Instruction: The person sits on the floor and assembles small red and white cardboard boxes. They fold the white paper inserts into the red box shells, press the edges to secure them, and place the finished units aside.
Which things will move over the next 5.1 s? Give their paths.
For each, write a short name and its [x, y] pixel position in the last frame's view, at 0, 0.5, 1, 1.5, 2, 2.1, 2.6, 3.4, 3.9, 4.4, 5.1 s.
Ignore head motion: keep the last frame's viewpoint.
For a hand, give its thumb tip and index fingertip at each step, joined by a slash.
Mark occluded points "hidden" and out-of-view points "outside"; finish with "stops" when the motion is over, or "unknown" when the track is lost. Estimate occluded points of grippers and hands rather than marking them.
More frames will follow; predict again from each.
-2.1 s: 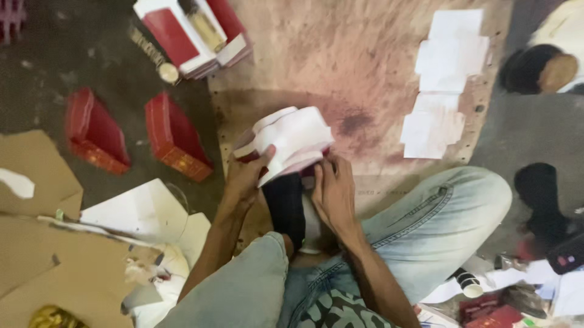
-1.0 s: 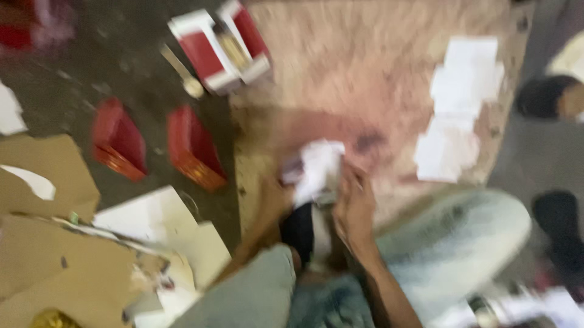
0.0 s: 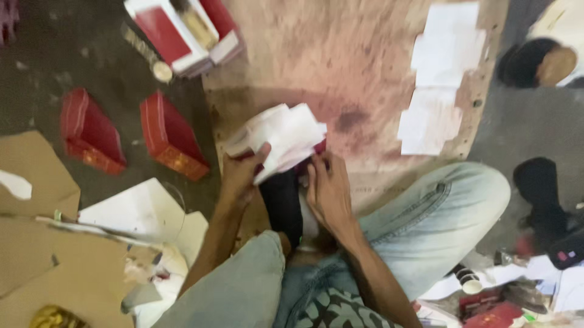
stack of red and white box blanks: [283, 141] [284, 145] [295, 155] [296, 157] [295, 153] [281, 138] [282, 143] [294, 154] [294, 151] stops
left hand: [277, 152]/[269, 136] [282, 155]/[276, 142] [283, 156]/[277, 141] [288, 160]/[280, 142] [290, 160]/[280, 139] [277, 150]/[270, 135] [279, 153]/[269, 137] [286, 158]/[278, 139] stops
right hand: [315, 168]/[312, 150] [314, 164]/[317, 150] [317, 167]/[320, 156] [315, 165]/[317, 152] [315, 165]/[317, 148] [312, 167]/[316, 151] [310, 167]/[317, 150] [310, 164]/[315, 144] [308, 167]/[318, 142] [308, 170]/[321, 147] [305, 174]/[320, 146]

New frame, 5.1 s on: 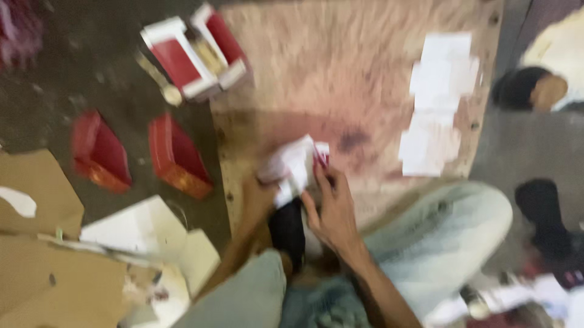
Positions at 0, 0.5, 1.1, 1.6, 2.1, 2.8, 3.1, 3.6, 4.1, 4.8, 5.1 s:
stack of red and white box blanks: [295, 169] [292, 162] [287, 167] [299, 173] [294, 169] [293, 167] [281, 162] [284, 166] [294, 171] [294, 173] [294, 168]
left hand: [287, 176]/[282, 161] [278, 169]/[273, 158] [262, 168]/[258, 149] [277, 174]/[273, 161] [281, 176]/[278, 166] [279, 177]/[270, 164] [272, 173]/[265, 159] [276, 176]/[269, 164] [285, 185]/[271, 162] [284, 179]/[277, 164] [281, 177]/[267, 157]
right hand: [308, 195]/[323, 167] [309, 192]/[317, 171] [322, 197]/[318, 174] [315, 188]/[319, 169] [313, 190]/[316, 173] [309, 191]/[316, 172] [308, 193]/[316, 176] [311, 193]/[314, 175] [311, 190]/[317, 174] [307, 192]/[315, 173] [307, 194]/[319, 171]

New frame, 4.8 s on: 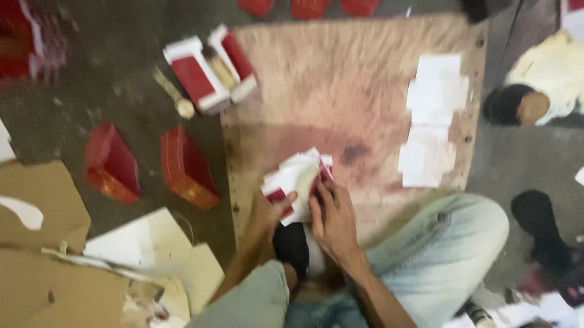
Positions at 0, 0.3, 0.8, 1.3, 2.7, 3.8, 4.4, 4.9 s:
left hand: [286, 190]/[280, 176] [283, 188]/[270, 169] [265, 182]/[261, 174] [234, 173]/[229, 167] [289, 185]/[280, 171] [289, 185]/[279, 171] [291, 185]/[279, 168] [284, 180]/[273, 171]
right hand: [310, 202]/[317, 183] [310, 204]/[321, 182] [308, 203]/[314, 192] [311, 204]/[314, 188] [308, 203]/[313, 183] [325, 198]/[326, 182] [314, 205]/[318, 183] [316, 200]/[317, 182]

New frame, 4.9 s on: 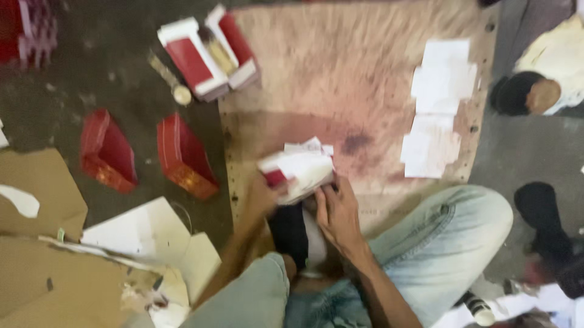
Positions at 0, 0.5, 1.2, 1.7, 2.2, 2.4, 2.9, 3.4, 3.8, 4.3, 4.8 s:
stack of red and white box blanks: [301, 171] [300, 173] [287, 166] [294, 163] [302, 177] [290, 162] [305, 169] [306, 173] [310, 171] [309, 174] [312, 170]
left hand: [284, 171]/[273, 162] [284, 170]/[268, 154] [279, 167]/[269, 163] [280, 167]/[267, 159] [292, 173]/[280, 172] [274, 167]/[271, 159] [284, 170]/[277, 168] [305, 181]/[295, 169] [303, 182]/[304, 157] [314, 190]/[307, 157] [310, 198]/[290, 146]
right hand: [316, 192]/[317, 174] [318, 191]/[316, 176] [318, 185]/[316, 176] [316, 185]/[317, 172] [324, 190]/[323, 171] [310, 194]/[315, 175] [316, 181]/[319, 175] [318, 184]/[321, 171] [322, 189]/[324, 174] [320, 167]/[321, 124] [319, 187]/[333, 164]

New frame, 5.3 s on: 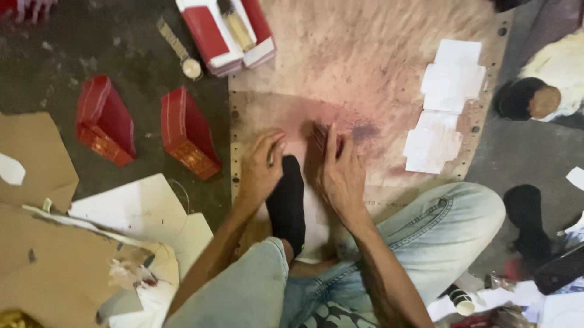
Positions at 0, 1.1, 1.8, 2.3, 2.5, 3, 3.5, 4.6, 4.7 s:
stack of red and white box blanks: [322, 144] [325, 154] [328, 138] [307, 154] [333, 151] [313, 133] [316, 150] [311, 156] [312, 154]
left hand: [285, 148]/[281, 131] [336, 173]/[320, 114] [328, 176]/[337, 139] [315, 156]/[312, 140] [316, 161]/[321, 135] [317, 161]/[287, 102] [307, 144]/[305, 128] [294, 143]/[298, 139] [295, 148]/[298, 143]
right hand: [331, 167]/[346, 128] [398, 156]/[372, 112] [313, 180]/[335, 142] [330, 139]/[337, 120] [368, 123]/[365, 106] [354, 152]/[359, 113] [306, 167]/[364, 125] [310, 168]/[347, 139] [308, 177]/[335, 149]

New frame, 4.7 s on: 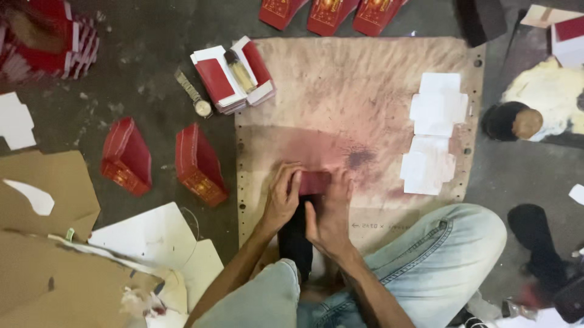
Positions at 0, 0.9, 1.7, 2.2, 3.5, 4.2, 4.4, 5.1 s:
stack of red and white box blanks: [314, 182] [334, 176] [338, 174] [348, 181] [294, 202] [137, 92] [141, 94] [131, 99]
left hand: [298, 177]/[300, 172] [323, 180]/[313, 168] [333, 164]/[327, 156] [330, 196]/[341, 188] [290, 198]/[297, 191] [133, 85]/[135, 84] [135, 84]/[133, 89] [202, 181]/[169, 174]
right hand: [312, 204]/[334, 177] [344, 173]/[354, 152] [418, 158]/[398, 159] [363, 180]/[349, 186] [313, 179]/[303, 159] [367, 157]/[368, 138] [456, 166]/[471, 150] [151, 171]/[162, 123]

